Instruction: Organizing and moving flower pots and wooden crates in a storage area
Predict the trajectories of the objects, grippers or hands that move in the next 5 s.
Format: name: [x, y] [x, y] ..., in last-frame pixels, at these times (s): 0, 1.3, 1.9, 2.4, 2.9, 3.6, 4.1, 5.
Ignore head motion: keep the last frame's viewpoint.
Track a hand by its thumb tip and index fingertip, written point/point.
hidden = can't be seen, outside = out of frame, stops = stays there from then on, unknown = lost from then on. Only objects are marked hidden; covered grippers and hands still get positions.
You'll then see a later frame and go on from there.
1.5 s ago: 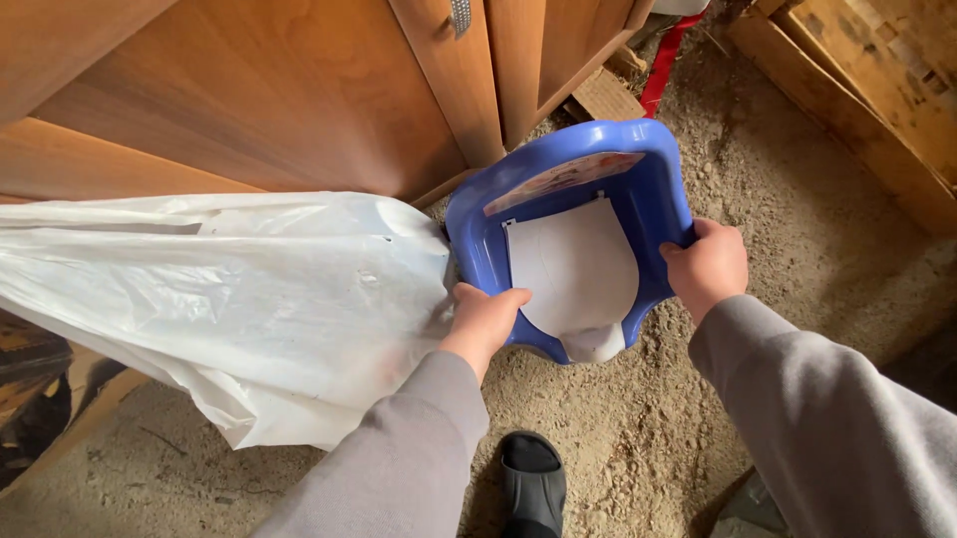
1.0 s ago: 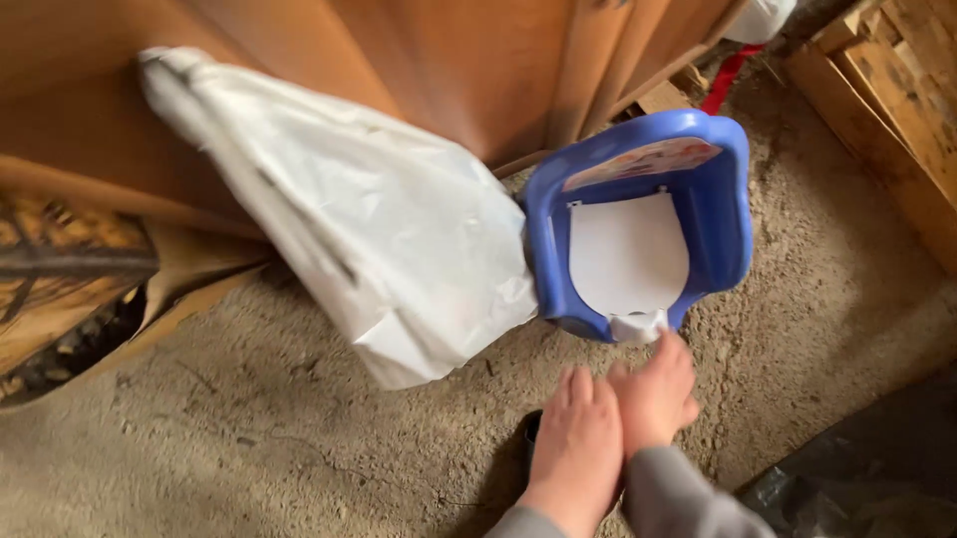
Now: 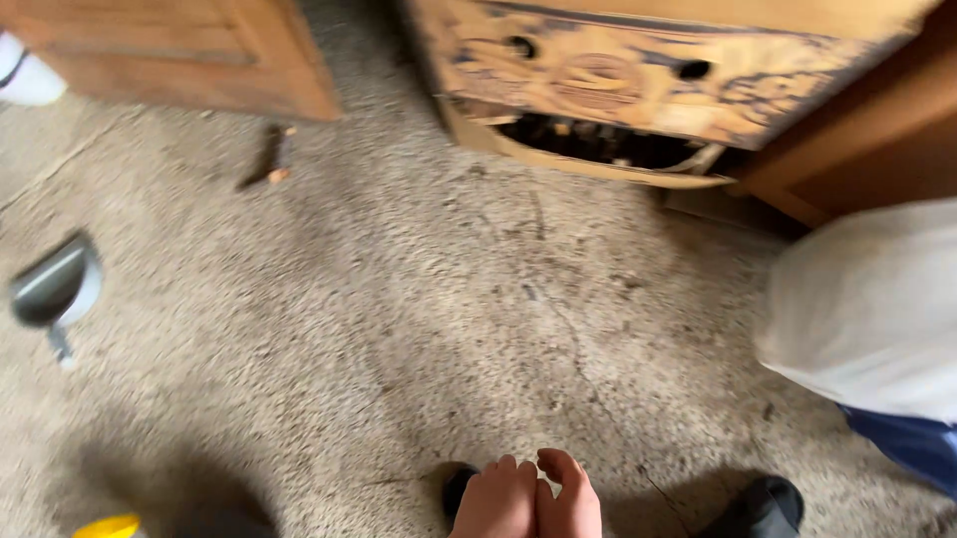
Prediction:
short forked stick: [271, 158] [271, 158] [271, 158] [272, 176] [18, 94] outside hidden hidden
left hand: [533, 491]/[527, 480] [228, 227]/[232, 219] [218, 225]/[225, 213] [194, 236]/[194, 218] [23, 147]/[17, 112] unknown
right hand: [544, 488]/[539, 457] [284, 208]/[283, 205] [274, 192]/[272, 190] [296, 196]/[279, 199] [76, 124]/[79, 114] outside unknown

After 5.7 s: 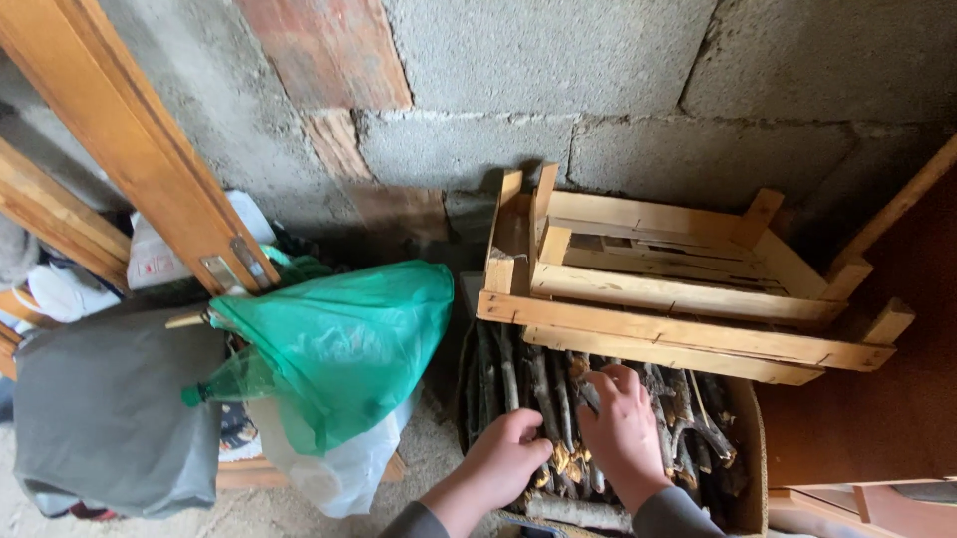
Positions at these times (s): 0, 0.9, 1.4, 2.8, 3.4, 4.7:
short forked stick: [589, 403] [527, 474] hidden hidden hidden hidden
left hand: [551, 443]/[538, 415] outside/[373, 532] outside outside outside outside
right hand: [586, 407]/[587, 373] outside/[359, 518] outside outside outside outside

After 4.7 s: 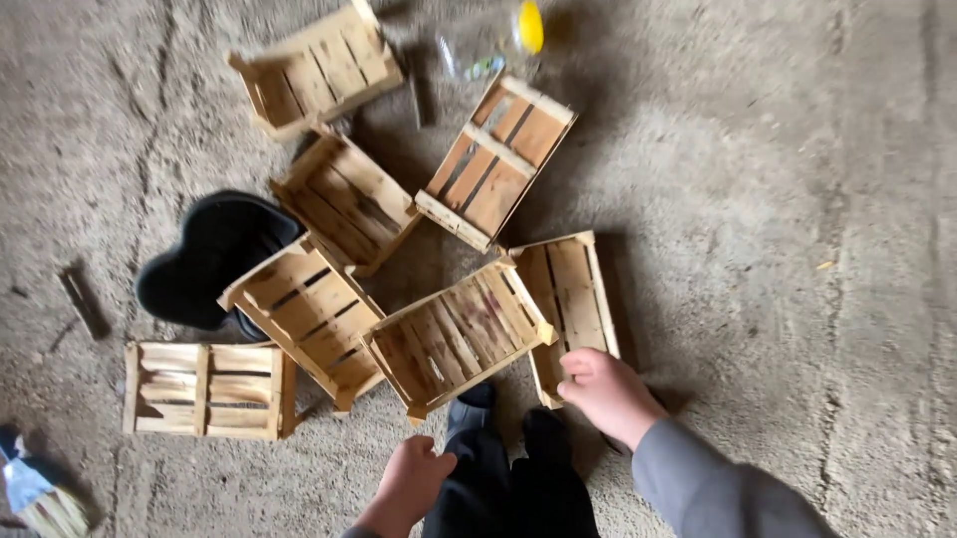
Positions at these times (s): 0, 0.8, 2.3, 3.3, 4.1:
stained slatted wooden crate: [458, 338] [460, 330] [753, 304] hidden hidden
left hand: [449, 463]/[421, 463] [439, 397]/[429, 415] [489, 322]/[468, 360] unknown
right hand: [560, 388]/[562, 358] [552, 335]/[562, 306] outside/[944, 510] unknown

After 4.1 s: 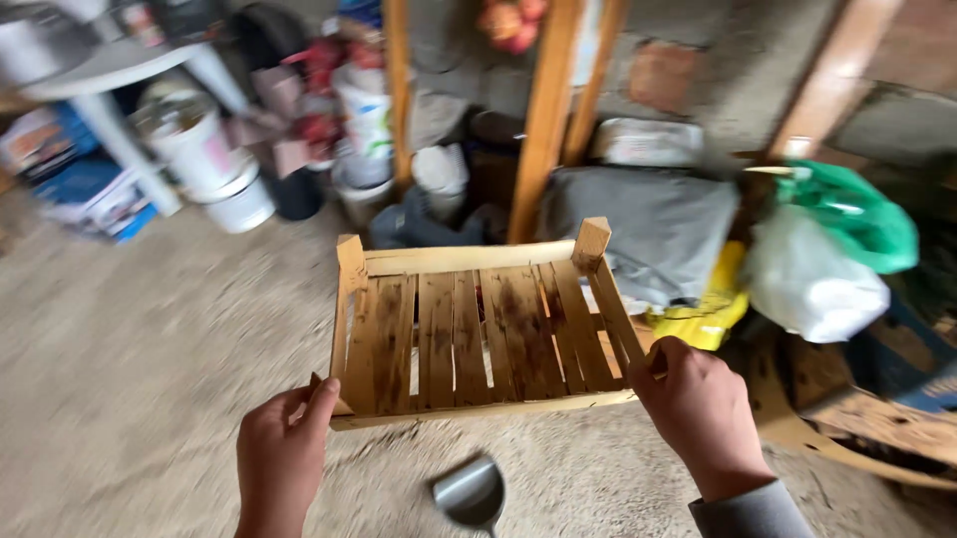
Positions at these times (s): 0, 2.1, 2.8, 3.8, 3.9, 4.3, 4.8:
stained slatted wooden crate: [478, 333] outside outside outside outside outside outside
left hand: [330, 382]/[336, 401] outside outside outside outside outside outside
right hand: [647, 368]/[660, 384] outside outside outside outside outside outside

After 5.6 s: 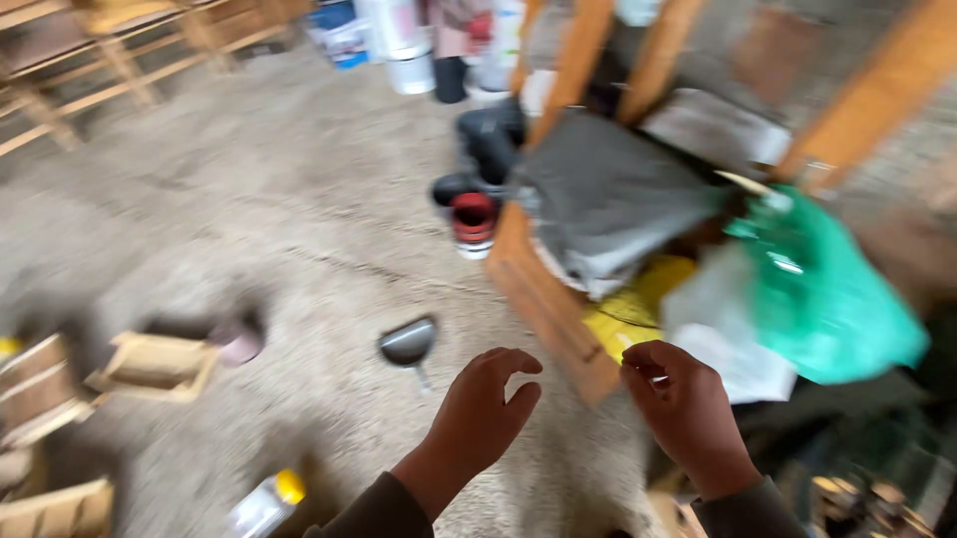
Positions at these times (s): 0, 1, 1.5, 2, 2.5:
left hand: [532, 386]/[541, 372] [166, 308]/[161, 304] [1, 333]/[3, 331] outside [83, 355]/[87, 362]
right hand: [626, 371]/[623, 365] [247, 259]/[247, 253] [114, 279]/[118, 277] [81, 268]/[80, 274] [169, 309]/[170, 314]

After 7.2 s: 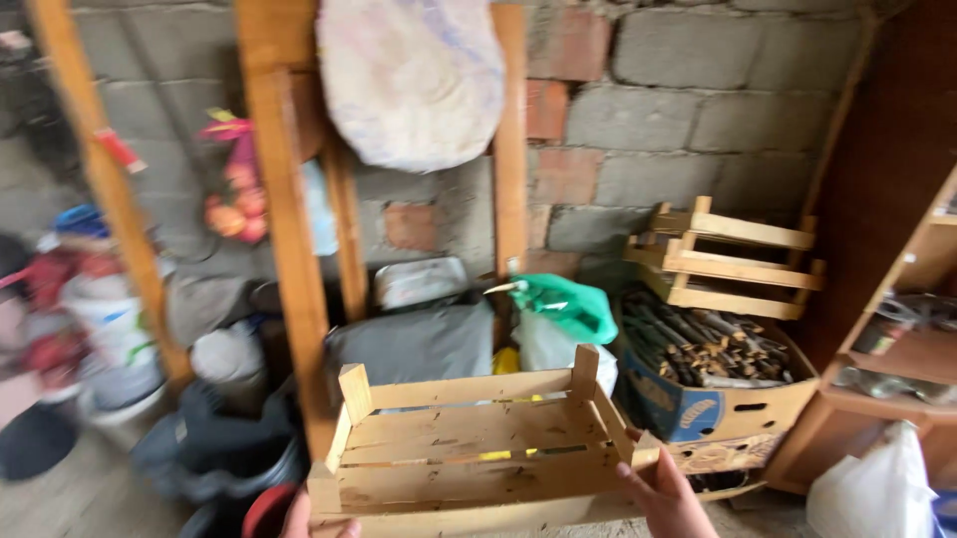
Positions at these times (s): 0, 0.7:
pale wooden crate with lengthwise slats: [478, 448] [633, 289]
left hand: [360, 490]/[336, 464] [540, 315]/[525, 283]
right hand: [623, 464]/[626, 432] [744, 308]/[753, 323]

